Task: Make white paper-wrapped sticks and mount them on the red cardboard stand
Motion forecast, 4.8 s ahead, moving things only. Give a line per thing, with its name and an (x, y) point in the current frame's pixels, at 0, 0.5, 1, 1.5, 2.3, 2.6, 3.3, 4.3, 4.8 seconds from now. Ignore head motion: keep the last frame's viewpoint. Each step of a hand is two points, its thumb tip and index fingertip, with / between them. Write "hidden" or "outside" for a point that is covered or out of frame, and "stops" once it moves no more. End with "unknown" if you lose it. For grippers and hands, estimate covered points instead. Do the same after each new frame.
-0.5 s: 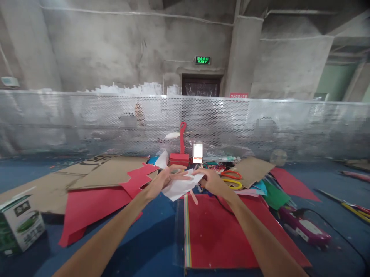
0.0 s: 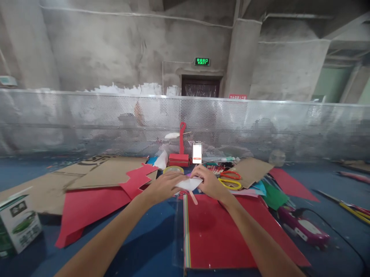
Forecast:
white tissue sheet: (188, 185) (174, 198) (173, 194) (179, 183) (179, 182) (178, 177) (178, 177) (181, 177) (183, 178)
wooden stick with white paper tip: (193, 183) (186, 189) (185, 188) (188, 180) hidden hidden hidden hidden hidden
left hand: (183, 188)/(189, 180) (183, 193)/(190, 184) (183, 187)/(187, 181) (185, 181)/(181, 170) (184, 182)/(182, 172) (186, 180)/(181, 166) (182, 183)/(180, 171) (184, 177)/(181, 172) (184, 176)/(186, 173)
right hand: (196, 181)/(190, 180) (193, 182)/(192, 190) (189, 193)/(190, 186) (191, 184)/(183, 175) (191, 184)/(179, 169) (192, 181)/(179, 167) (184, 181)/(177, 169) (186, 180)/(187, 179) (187, 179)/(189, 177)

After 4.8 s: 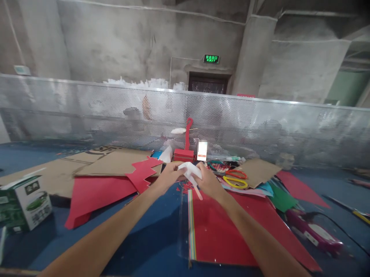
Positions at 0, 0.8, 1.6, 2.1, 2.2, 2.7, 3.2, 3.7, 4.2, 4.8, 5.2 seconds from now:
white tissue sheet: (190, 172) (192, 180) (193, 180) (192, 176) (192, 176) (192, 171) (191, 170) (191, 172) (190, 170) (191, 173) (185, 170)
wooden stick with white paper tip: hidden hidden hidden hidden hidden (201, 180) (199, 180) (199, 182) (197, 183) (196, 186) (191, 180)
left hand: (192, 170)/(192, 167) (188, 181)/(193, 176) (191, 180)/(192, 174) (191, 170)/(189, 169) (191, 170)/(188, 168) (191, 174)/(190, 168) (190, 172)/(191, 163) (188, 168)/(182, 165) (189, 169)/(189, 162) (190, 169)/(191, 161) (182, 163)/(183, 158)
right hand: (193, 174)/(195, 172) (191, 186)/(191, 181) (192, 177)/(186, 179) (192, 186)/(187, 176) (192, 186)/(187, 176) (192, 177)/(190, 179) (191, 174)/(191, 173) (188, 173)/(189, 180) (189, 171)/(189, 171) (191, 170)/(188, 166) (199, 169)/(198, 168)

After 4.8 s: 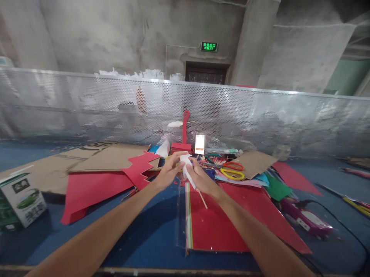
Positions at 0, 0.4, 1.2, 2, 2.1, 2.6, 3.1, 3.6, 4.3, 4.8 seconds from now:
white tissue sheet: (187, 167) (182, 164) (176, 166) (177, 166) (177, 166) (180, 165) (178, 159) (176, 154) (174, 149) (174, 149)
wooden stick with white paper tip: (193, 179) (187, 174) (182, 176) (183, 173) (183, 173) (186, 171) (185, 164) (182, 157) (182, 150) (184, 150)
blue hot glue gun: hidden hidden (207, 163) (203, 160) (203, 160) (199, 159) stops
left hand: (186, 163)/(187, 155) (178, 157)/(179, 151) (175, 159)/(176, 155) (174, 158)/(174, 156) (174, 157)/(174, 156) (176, 156)/(175, 154) (175, 154)/(173, 149) (174, 153)/(171, 147) (168, 149)/(163, 144) (168, 149)/(163, 143)
right hand: (187, 164)/(184, 160) (195, 162)/(195, 162) (208, 167)/(214, 176) (197, 164)/(201, 170) (197, 164)/(200, 169) (195, 162)/(198, 168) (194, 162)/(196, 167) (194, 162)/(196, 163) (196, 161)/(198, 161) (193, 163)/(196, 161)

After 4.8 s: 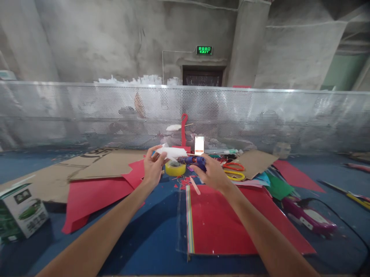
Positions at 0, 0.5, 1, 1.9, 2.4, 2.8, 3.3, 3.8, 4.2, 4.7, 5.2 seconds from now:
white tissue sheet: (173, 152) (173, 153) (173, 156) (172, 158) (173, 157) (179, 163) (184, 166) (183, 163) (183, 163) (184, 162) (186, 165)
wooden stick with white paper tip: (182, 153) (181, 154) (181, 157) (181, 160) (182, 159) (186, 168) (189, 170) (189, 167) (189, 167) (190, 166) (192, 168)
blue hot glue gun: (197, 162) (199, 160) (195, 163) (213, 150) (207, 173) (207, 179) stops
left hand: (166, 153)/(161, 148) (167, 154)/(163, 148) (168, 154)/(165, 150) (166, 154)/(162, 152) (166, 153)/(164, 150) (173, 157)/(171, 154) (183, 162)/(181, 158) (184, 163)/(180, 155) (183, 161)/(178, 156) (183, 166)/(180, 154) (179, 166)/(183, 158)
right hand: (192, 165)/(194, 164) (194, 163)/(197, 164) (191, 166)/(195, 167) (208, 162)/(211, 159) (207, 179)/(213, 179) (207, 165)/(209, 165) (186, 169)/(187, 168) (190, 165)/(185, 165) (185, 172)/(185, 162) (186, 168)/(184, 157) (195, 169)/(186, 159)

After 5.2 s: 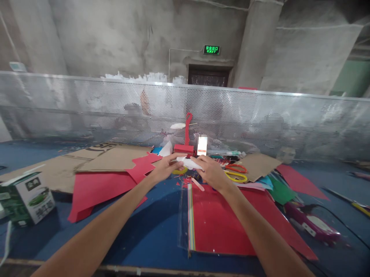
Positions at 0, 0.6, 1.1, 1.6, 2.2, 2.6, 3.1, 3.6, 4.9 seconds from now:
white tissue sheet: (189, 163) (188, 164) (187, 165) (184, 159) (181, 154) (178, 152) (178, 151) (186, 159) (185, 156)
wooden stick with white paper tip: (195, 166) (194, 169) (194, 170) (192, 159) (190, 154) (187, 152) (187, 150) (195, 161) (190, 153)
blue hot glue gun: (210, 179) (210, 179) (210, 179) (210, 179) (207, 174) (209, 166) (220, 154) (212, 154) (208, 156)
left hand: (183, 164)/(187, 156) (183, 164)/(183, 158) (182, 162)/(177, 158) (175, 157)/(173, 152) (171, 156)/(169, 153) (167, 153)/(165, 152) (167, 153)/(165, 151) (178, 159)/(175, 157) (178, 161)/(182, 158)
right hand: (198, 168)/(189, 157) (189, 171)/(186, 159) (193, 171)/(185, 160) (200, 160)/(200, 158) (208, 179)/(214, 183) (209, 170)/(213, 173) (217, 158)/(219, 158) (205, 158)/(207, 164) (203, 160)/(204, 166)

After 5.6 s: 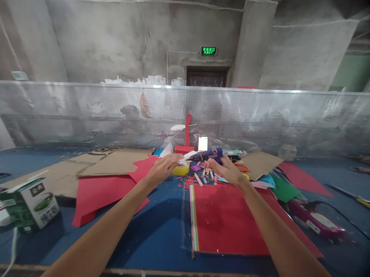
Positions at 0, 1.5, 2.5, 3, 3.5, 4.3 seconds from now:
white tissue sheet: (186, 158) (182, 160) (181, 150) (177, 154) (172, 147) (179, 152)
wooden stick with white paper tip: (192, 154) (193, 164) (190, 149) (187, 153) (182, 146) (189, 152)
blue hot glue gun: (212, 155) (207, 176) (205, 179) stops
left hand: (179, 163)/(182, 160) (171, 155)/(170, 150) (167, 150)/(164, 148) (167, 150)/(162, 150) (161, 147)/(157, 146) (167, 150)/(162, 149)
right hand: (208, 160)/(209, 167) (202, 183)/(213, 187) (211, 153)/(209, 153) (209, 154)/(208, 155) (203, 131)/(202, 133) (213, 169)/(214, 171)

